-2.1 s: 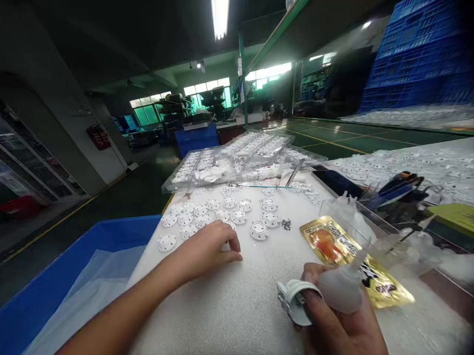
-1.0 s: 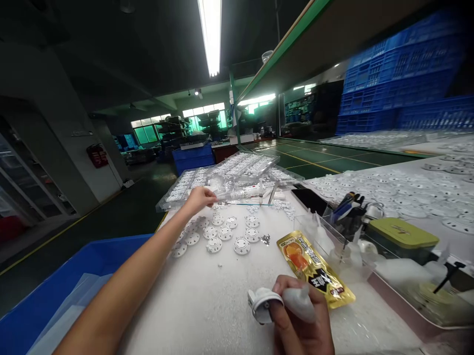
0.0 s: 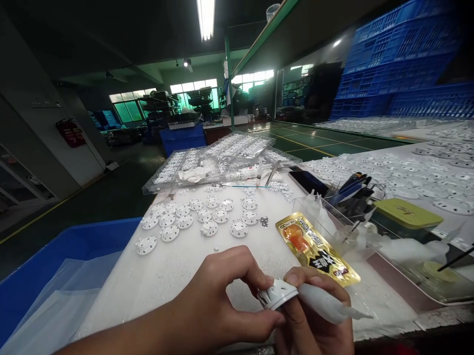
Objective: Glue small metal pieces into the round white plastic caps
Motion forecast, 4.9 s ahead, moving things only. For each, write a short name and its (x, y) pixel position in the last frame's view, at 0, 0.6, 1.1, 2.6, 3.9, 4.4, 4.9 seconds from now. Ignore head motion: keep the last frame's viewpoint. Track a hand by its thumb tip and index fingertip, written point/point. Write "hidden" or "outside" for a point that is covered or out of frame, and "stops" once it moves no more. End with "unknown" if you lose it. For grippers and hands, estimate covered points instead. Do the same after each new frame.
round white plastic cap: (278, 295) (279, 290) (268, 280) (264, 282) (263, 286) (263, 286) (217, 214)
translucent glue squeeze bottle: (324, 304) (334, 316) (308, 284) (327, 276) hidden hidden (323, 283)
left hand: (283, 327)/(261, 299) (271, 307)/(255, 289) (267, 286)/(246, 267) (261, 305)/(262, 317) (249, 278)/(244, 266) (251, 280)/(244, 266) (213, 213)/(209, 214)
right hand: (284, 285)/(306, 281) (286, 289)/(316, 285) (288, 273)/(299, 258) (343, 271)/(335, 266) unknown

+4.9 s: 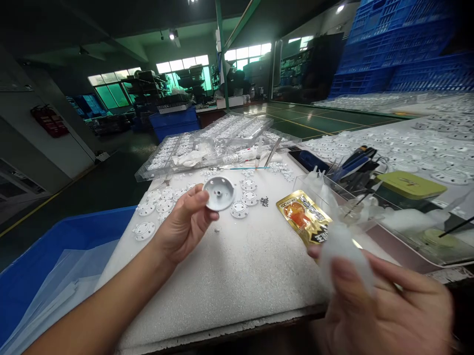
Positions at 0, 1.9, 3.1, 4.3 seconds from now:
round white plastic cap: (218, 193) (252, 235) (248, 227) (238, 236)
translucent glue squeeze bottle: (342, 256) (275, 254) (275, 254) (273, 248)
thin metal rod with black end: hidden (398, 253) outside hidden
left hand: (213, 191)/(209, 194) (242, 229)/(236, 228) (241, 223)/(233, 221) (221, 231)/(219, 235)
right hand: (330, 257)/(365, 261) (410, 244)/(391, 239) outside/(464, 190) (269, 255)/(276, 244)

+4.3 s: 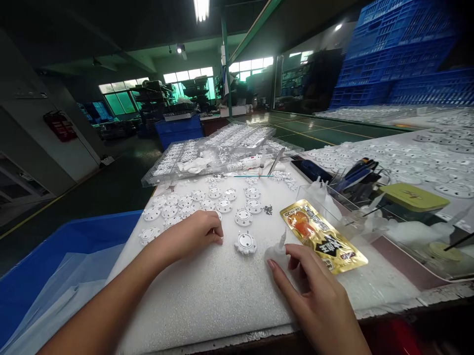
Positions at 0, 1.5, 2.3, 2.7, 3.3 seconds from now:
small silvery-white insert piece: hidden (257, 270) (257, 272) (260, 277) (230, 217)
left hand: (226, 238)/(224, 243) (255, 270)/(259, 269) (257, 275)/(256, 279) (259, 276)/(262, 283) (226, 220)/(227, 214)
right hand: (274, 264)/(280, 253) (273, 285)/(265, 265) (268, 289)/(259, 271) (274, 287)/(266, 277) (301, 290)/(289, 276)

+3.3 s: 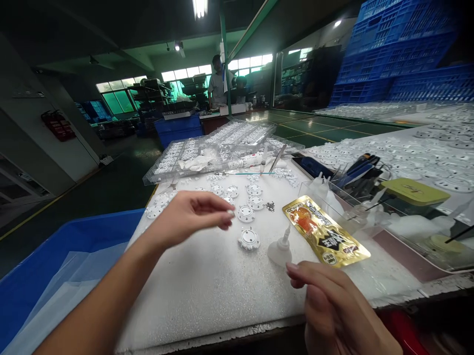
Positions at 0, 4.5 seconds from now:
left hand: (231, 215)/(231, 209) (254, 206)/(249, 203)

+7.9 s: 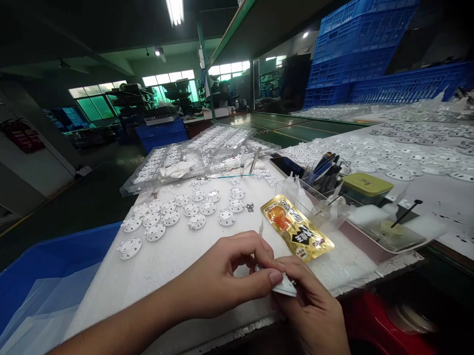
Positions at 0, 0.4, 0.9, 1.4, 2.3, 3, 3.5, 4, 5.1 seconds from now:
round white plastic cap: (282, 284) (275, 289) (273, 290) (277, 290) (276, 290) (250, 255) (224, 212) (248, 241) (249, 243)
translucent glue squeeze bottle: (260, 237) (260, 237) (260, 237) (260, 237) (260, 237) (260, 237) (287, 249) hidden (301, 249)
left hand: (283, 278)/(277, 280) (268, 309)/(270, 294) (279, 324)/(270, 291) (284, 288)/(273, 287) (280, 327)/(267, 295) (237, 266)/(233, 257) (229, 206)/(209, 201) (250, 238)/(235, 229) (249, 239)/(236, 230)
right hand: (268, 279)/(266, 272) (272, 284)/(267, 275) (267, 286)/(264, 275) (268, 287)/(267, 276) (275, 284)/(284, 284) (275, 279)/(285, 256) (269, 252)/(269, 238) unknown

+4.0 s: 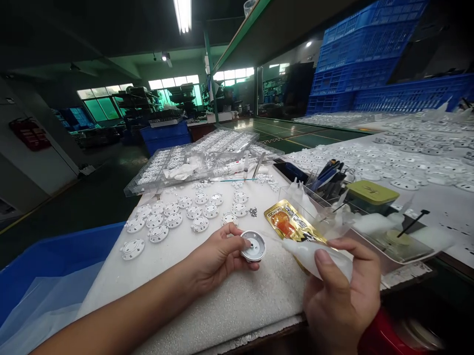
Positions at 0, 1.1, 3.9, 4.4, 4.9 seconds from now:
translucent glue squeeze bottle: hidden (307, 256) (277, 257) stops
thin metal rod with black end: hidden hidden (282, 258) (294, 263) (410, 206)

